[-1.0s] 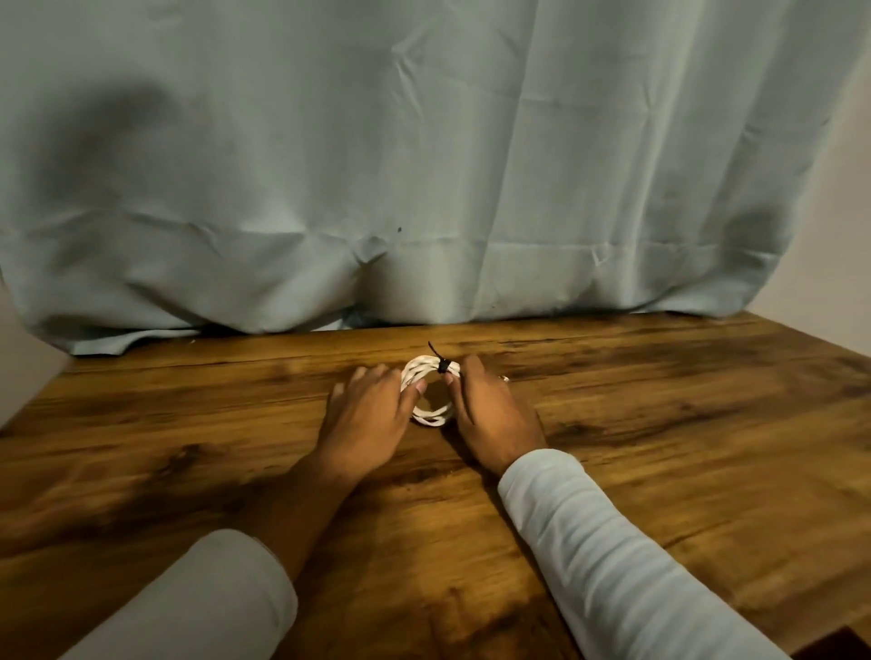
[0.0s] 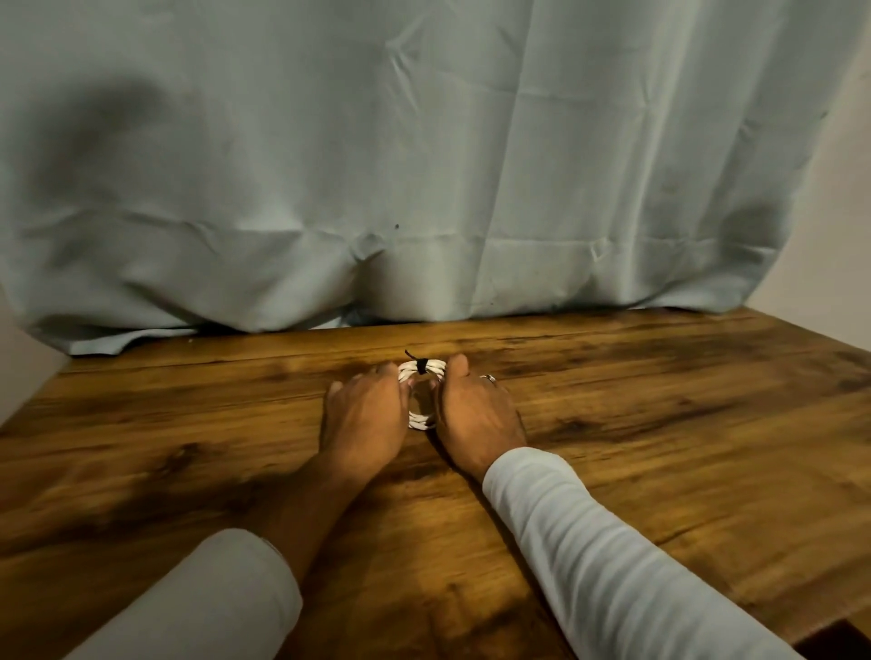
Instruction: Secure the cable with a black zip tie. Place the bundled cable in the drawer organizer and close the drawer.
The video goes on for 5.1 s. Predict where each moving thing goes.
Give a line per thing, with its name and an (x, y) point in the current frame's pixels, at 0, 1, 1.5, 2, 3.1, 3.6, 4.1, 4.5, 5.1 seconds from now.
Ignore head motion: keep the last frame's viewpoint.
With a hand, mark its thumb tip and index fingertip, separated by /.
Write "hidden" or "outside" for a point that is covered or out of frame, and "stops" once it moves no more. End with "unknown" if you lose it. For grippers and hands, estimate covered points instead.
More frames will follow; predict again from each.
coiled white cable with black tie: (422, 393) (620, 454) outside outside outside outside outside outside outside
left hand: (406, 374)/(396, 385) (589, 430)/(607, 465) outside outside outside outside outside outside outside
right hand: (432, 377)/(446, 379) (648, 433)/(645, 457) outside outside outside outside outside outside outside

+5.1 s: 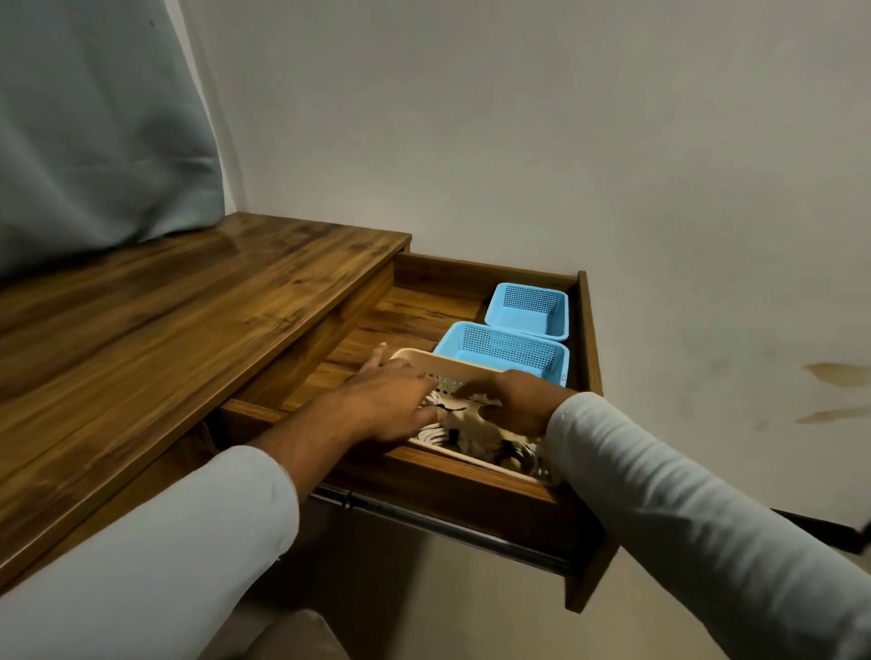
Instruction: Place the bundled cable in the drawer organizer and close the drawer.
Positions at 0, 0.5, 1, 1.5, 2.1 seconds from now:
coiled white cable with black tie: (446, 406) (427, 421) (427, 421) (427, 421) hidden
wooden desk drawer: (425, 381) (425, 381) (427, 393) (398, 389) (352, 349)
left hand: (448, 410)/(439, 383) (656, 498)/(620, 392) (638, 525)/(623, 436) (509, 486)/(519, 421) (308, 432)/(318, 399)
right hand: (481, 411)/(454, 391) (630, 389)/(613, 351) (613, 437)/(601, 387) (525, 423)/(510, 366) (361, 415)/(346, 358)

